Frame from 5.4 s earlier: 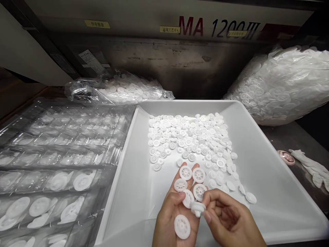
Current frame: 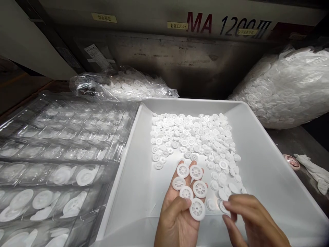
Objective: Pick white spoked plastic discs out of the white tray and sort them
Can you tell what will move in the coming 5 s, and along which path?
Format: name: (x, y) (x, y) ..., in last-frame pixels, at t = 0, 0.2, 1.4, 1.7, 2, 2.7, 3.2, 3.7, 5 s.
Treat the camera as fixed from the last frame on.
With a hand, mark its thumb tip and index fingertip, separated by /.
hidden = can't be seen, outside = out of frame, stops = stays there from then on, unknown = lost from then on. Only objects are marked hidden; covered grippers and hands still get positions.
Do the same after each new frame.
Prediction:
handful of white spoked plastic discs: (190, 189) (190, 190) (193, 190) (194, 191) (195, 191) (197, 193) (199, 195) (200, 195) (220, 192)
left hand: (190, 192)/(180, 167) (183, 188)/(180, 167) (182, 183)/(188, 169) (180, 177)/(188, 167) (181, 176)/(189, 166) (183, 175)/(195, 164) (182, 178)/(197, 163) (180, 181)/(194, 170) (221, 205)/(210, 182)

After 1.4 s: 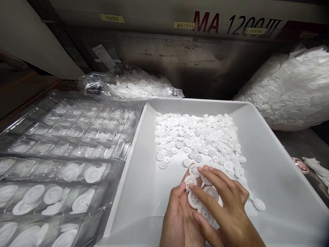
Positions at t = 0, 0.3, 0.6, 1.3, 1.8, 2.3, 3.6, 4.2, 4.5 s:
handful of white spoked plastic discs: (199, 191) (200, 192) (201, 192) (204, 194) (206, 195) (207, 196) (228, 193) (237, 198) (237, 198)
left hand: (188, 182)/(193, 169) (186, 177)/(194, 167) (188, 176)/(195, 166) (190, 175)/(201, 165) (188, 178)/(203, 163) (187, 181)/(199, 171) (231, 207)/(221, 182) (239, 211)/(207, 179) (240, 216)/(213, 181)
right hand: (199, 205)/(191, 189) (209, 204)/(200, 187) (207, 204)/(199, 184) (209, 201)/(205, 177) (212, 196)/(209, 170) (238, 195)/(232, 166) (237, 174)/(240, 173) (245, 175)/(244, 183) (242, 173)/(249, 184)

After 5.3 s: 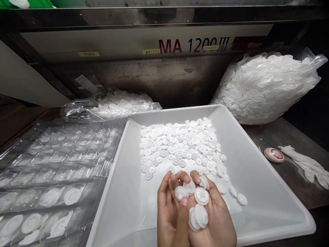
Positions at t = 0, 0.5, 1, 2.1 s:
handful of white spoked plastic discs: (195, 198) (198, 203) (196, 215) (175, 210)
left hand: (181, 190)/(171, 175) (168, 187)/(169, 176) (182, 188)/(185, 180) (171, 189)/(173, 171)
right hand: (203, 175)/(202, 185) (202, 175)/(204, 190) (215, 199)/(210, 213) (193, 208)/(190, 204)

